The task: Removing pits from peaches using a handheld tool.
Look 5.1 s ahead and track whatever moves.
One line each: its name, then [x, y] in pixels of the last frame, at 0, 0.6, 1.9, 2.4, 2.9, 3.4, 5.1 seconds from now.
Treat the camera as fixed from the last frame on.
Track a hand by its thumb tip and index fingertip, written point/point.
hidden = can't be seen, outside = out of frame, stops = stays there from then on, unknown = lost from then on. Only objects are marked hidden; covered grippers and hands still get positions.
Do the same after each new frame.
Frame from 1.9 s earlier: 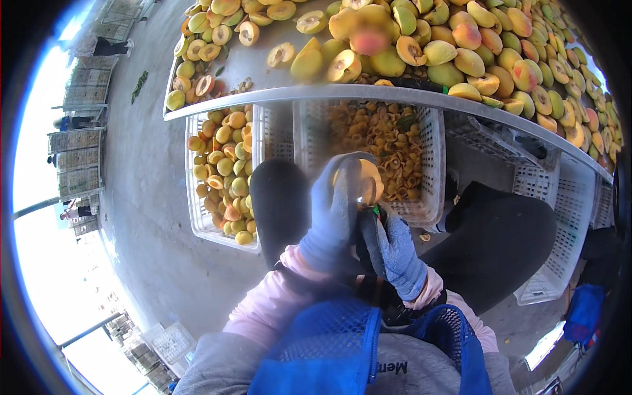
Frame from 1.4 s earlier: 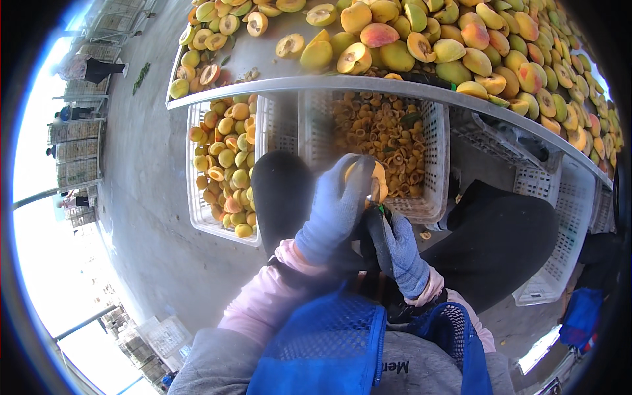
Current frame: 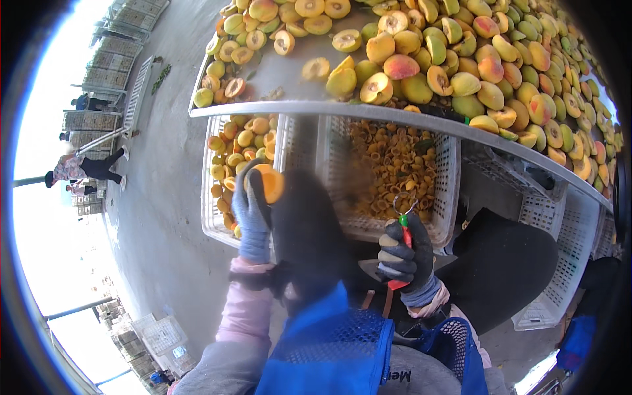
red and green pitting tool: [405, 231] [409, 216] [395, 231] [393, 260] [400, 235] [400, 228] [388, 231]
orange peach half: [267, 184] [245, 166] stops
yellow-green peach half: [341, 82] [345, 82] [388, 208] [391, 217] [345, 199] hidden hidden
yellow peach half: [316, 69] [316, 69] [316, 69] [316, 69] [316, 69] [316, 69] [386, 213]
left hand: [266, 179]/[259, 169] [353, 100]/[339, 78] [372, 202]/[376, 188] [383, 214]/[384, 200] [320, 186]/[332, 186] [324, 82]/[301, 66] [381, 201]/[380, 203]
right hand: [413, 216]/[403, 231] [418, 199]/[395, 203] [388, 240]/[390, 225] [399, 237]/[377, 263] [408, 217]/[401, 234] [404, 211]/[388, 225] [378, 251]/[380, 243]

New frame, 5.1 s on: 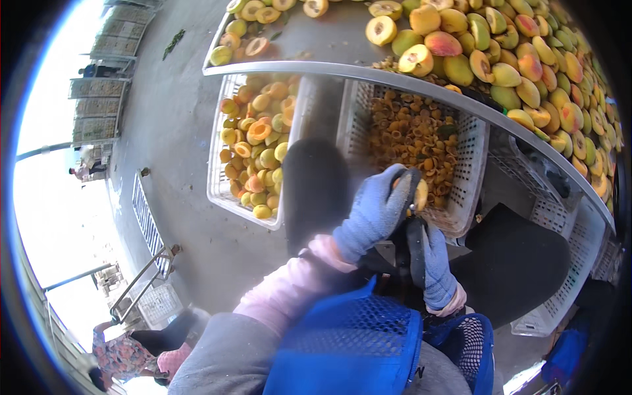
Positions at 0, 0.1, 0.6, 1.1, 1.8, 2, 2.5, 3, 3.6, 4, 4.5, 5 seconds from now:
red and green pitting tool: [412, 213] [420, 220] [405, 244] [417, 232] [413, 231] [426, 217] [422, 218] [425, 216] [409, 211] [412, 212] [414, 210] [406, 206]
yellow peach half: [419, 194] [418, 195] [411, 200] [420, 204] [414, 203] [391, 195] hidden hidden hidden hidden hidden hidden
yellow-orange peach half: [416, 60] [416, 60] [416, 60] [416, 60] [416, 60] [416, 60] [416, 60] [416, 60] [416, 60] [416, 60] [416, 60] [370, 72]
yellow peach half with pit: [381, 30] [381, 30] [381, 30] [381, 30] [381, 30] [381, 30] [381, 30] [381, 30] [381, 30] [381, 30] [381, 30] [326, 24]
red-blushed peach half: [442, 44] [442, 44] [442, 44] [442, 44] [442, 44] [442, 44] [442, 44] [442, 44] [442, 44] [442, 44] [442, 44] [373, 31]
left hand: [414, 180]/[411, 182] [416, 183]/[410, 185] [406, 184]/[406, 184] [420, 196]/[426, 188] [431, 235]/[425, 198] [376, 164]/[399, 181] [254, 183]/[252, 177] [273, 141]/[257, 129] [250, 181]/[240, 175] [259, 192]/[250, 189] [396, 63]/[382, 35] [384, 36]/[367, 18]
right hand: [400, 234]/[402, 225] [409, 228]/[407, 225] [414, 222]/[395, 243] [425, 217]/[419, 245] [421, 217]/[420, 249] [433, 205]/[431, 230] [429, 201]/[414, 213] [428, 195]/[417, 207] [408, 188]/[403, 204] [414, 189]/[405, 204] [420, 187]/[406, 200] [415, 182]/[398, 195]

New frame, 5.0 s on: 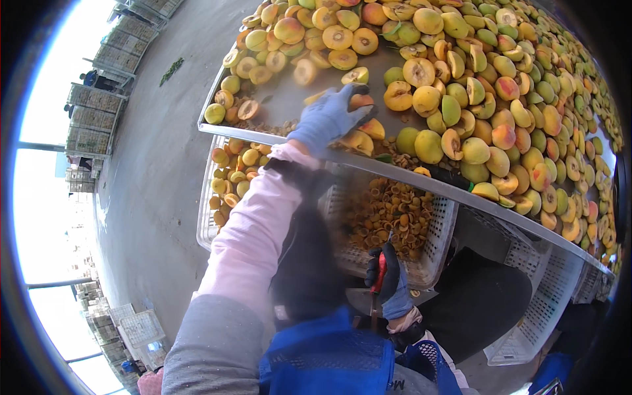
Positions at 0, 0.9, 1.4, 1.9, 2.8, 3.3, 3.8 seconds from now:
red and green pitting tool: [381, 265] [417, 253] [415, 251] [403, 278] [390, 280] [381, 291] [390, 270]
yellow-orange peach half: [355, 143] [407, 172] [381, 233] [379, 243] [391, 245] [386, 260] [321, 249]
red-blushed peach half: [361, 103] [371, 89] stops
left hand: [370, 111]/[357, 89] [417, 190]/[400, 159] [380, 240]/[382, 223] [374, 242]/[380, 232] [385, 247]/[388, 236] [378, 250]/[390, 254] [310, 244]/[309, 231]
right hand: [390, 245]/[375, 254] [417, 243]/[406, 242] [398, 256]/[405, 239] [385, 282]/[388, 279] [386, 277]/[378, 271] [393, 275]/[381, 301] [395, 254]/[379, 266]

